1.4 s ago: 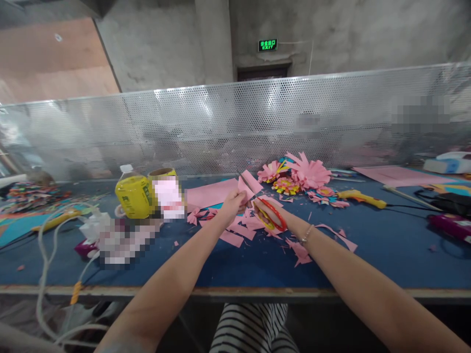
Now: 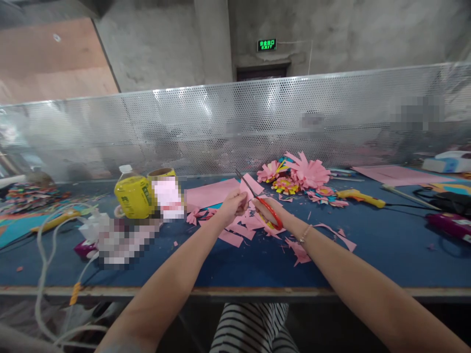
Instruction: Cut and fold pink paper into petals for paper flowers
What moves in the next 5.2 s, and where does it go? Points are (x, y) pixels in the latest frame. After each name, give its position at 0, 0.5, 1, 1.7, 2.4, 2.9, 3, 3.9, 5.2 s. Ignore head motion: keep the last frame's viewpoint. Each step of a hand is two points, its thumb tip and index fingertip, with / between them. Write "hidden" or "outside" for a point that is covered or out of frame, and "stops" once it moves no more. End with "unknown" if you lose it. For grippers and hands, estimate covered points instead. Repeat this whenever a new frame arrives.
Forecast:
red-handled scissors: (261, 206) (270, 203) (266, 202) (270, 214) stops
folded pink paper piece: (248, 189) (244, 193) (242, 193) (248, 197) (257, 196) (254, 192) (255, 194) (255, 194) (258, 202)
left hand: (250, 193)/(245, 201) (244, 190)/(247, 195) (243, 190)/(238, 199) (248, 194)/(246, 195) (259, 207)/(260, 201) (254, 200)/(255, 196) (252, 200)/(253, 194) (256, 200)/(254, 198) (244, 194)/(250, 197)
right hand: (252, 201)/(258, 211) (258, 194)/(265, 202) (259, 202)/(266, 206) (254, 202)/(257, 208) (255, 200)/(262, 204) (256, 198)/(266, 201) (257, 197)/(266, 200) (257, 200)/(255, 196) (267, 193)/(258, 189)

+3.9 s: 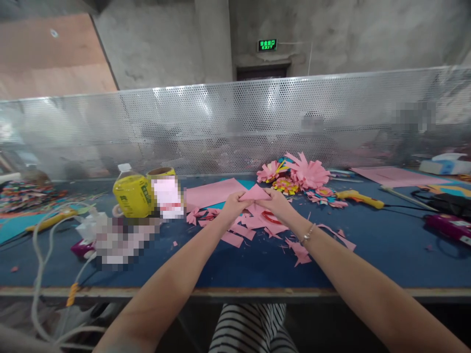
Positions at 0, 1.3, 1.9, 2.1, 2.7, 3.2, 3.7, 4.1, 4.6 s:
left hand: (256, 200)/(255, 198) (244, 194)/(250, 198) (261, 202)/(258, 204) stops
right hand: (257, 201)/(255, 196) (267, 193)/(259, 190) (262, 195)/(256, 186) (261, 190)/(258, 189) (260, 191)/(259, 191) stops

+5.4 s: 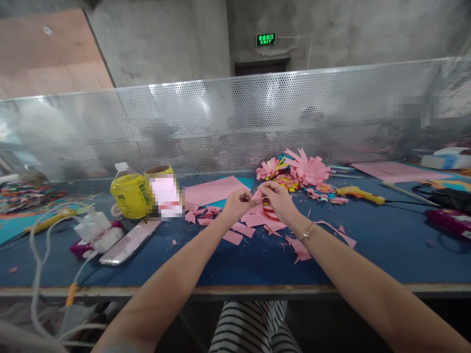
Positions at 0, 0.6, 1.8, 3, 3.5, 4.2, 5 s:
right hand: (260, 188)/(261, 191) (260, 191)/(262, 196) (264, 186)/(266, 190) (267, 185)/(269, 189) (267, 184)/(268, 187) (270, 180)/(267, 183) (260, 195)/(261, 188)

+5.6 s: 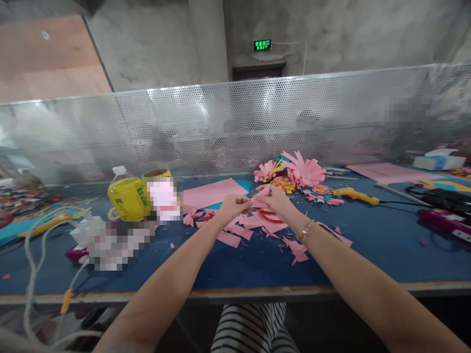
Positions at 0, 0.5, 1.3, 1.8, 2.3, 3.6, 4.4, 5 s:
folded pink paper piece: (261, 196) (262, 195) (261, 195) (261, 197) (251, 188) (249, 194) (249, 190) (243, 200)
left hand: (255, 202)/(253, 205) (257, 202)/(254, 205) (252, 202)/(250, 204) (255, 203)/(253, 205) (249, 196)/(245, 197) (248, 197)/(245, 188) (246, 193)/(244, 194) (246, 196)/(244, 193)

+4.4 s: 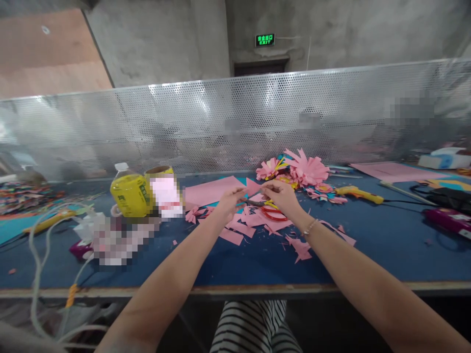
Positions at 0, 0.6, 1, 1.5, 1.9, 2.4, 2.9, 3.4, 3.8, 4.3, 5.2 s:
red-handled scissors: (272, 208) (272, 208) (272, 208) (272, 208) (272, 208) (265, 207) (264, 195) (275, 184) (274, 184) (265, 189) (262, 190)
folded pink paper piece: (252, 188) (246, 197) (252, 205) (255, 198) (245, 185) (235, 182) (228, 179) (250, 188) (251, 192) (245, 189) (247, 188)
left hand: (248, 191)/(246, 192) (248, 194)/(246, 190) (257, 198)/(255, 197) (250, 196)/(249, 194) (253, 193)/(247, 196) (246, 189)/(241, 190) (239, 186)/(235, 188) (256, 202)/(249, 200) (255, 191)/(251, 196) (249, 187)/(244, 195) (245, 186)/(245, 194)
right hand: (263, 190)/(260, 189) (259, 195)/(256, 194) (256, 195)/(256, 195) (258, 194)/(257, 195) (263, 193)/(259, 188) (266, 213)/(274, 213) (256, 197)/(262, 204) (255, 194)/(267, 194) (255, 195)/(265, 194) (252, 195)/(260, 196) (250, 202)/(257, 198)

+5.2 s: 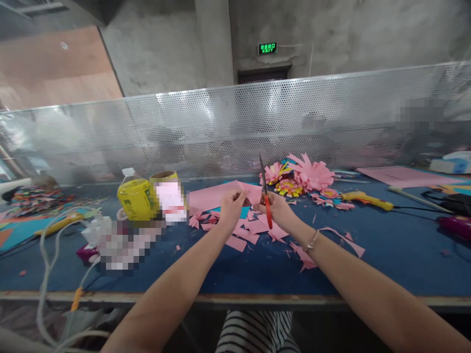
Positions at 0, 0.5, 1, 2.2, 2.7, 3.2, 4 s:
red-handled scissors: (266, 196) (273, 192) (274, 191) (276, 190) (263, 204) (254, 212) (253, 213)
folded pink paper piece: (251, 193) (253, 192) (257, 200) (253, 198) (232, 187) (222, 184) (220, 182)
left hand: (248, 191)/(248, 199) (248, 190)/(246, 193) (253, 196)/(252, 195) (257, 198)/(256, 197) (236, 185)/(236, 190) (228, 183)/(226, 186) (227, 183)/(224, 186)
right hand: (254, 207)/(261, 203) (261, 197)/(266, 196) (269, 198)/(270, 192) (260, 197)/(266, 195) (254, 201)/(258, 210) (244, 215)/(249, 218) (243, 214)/(247, 217)

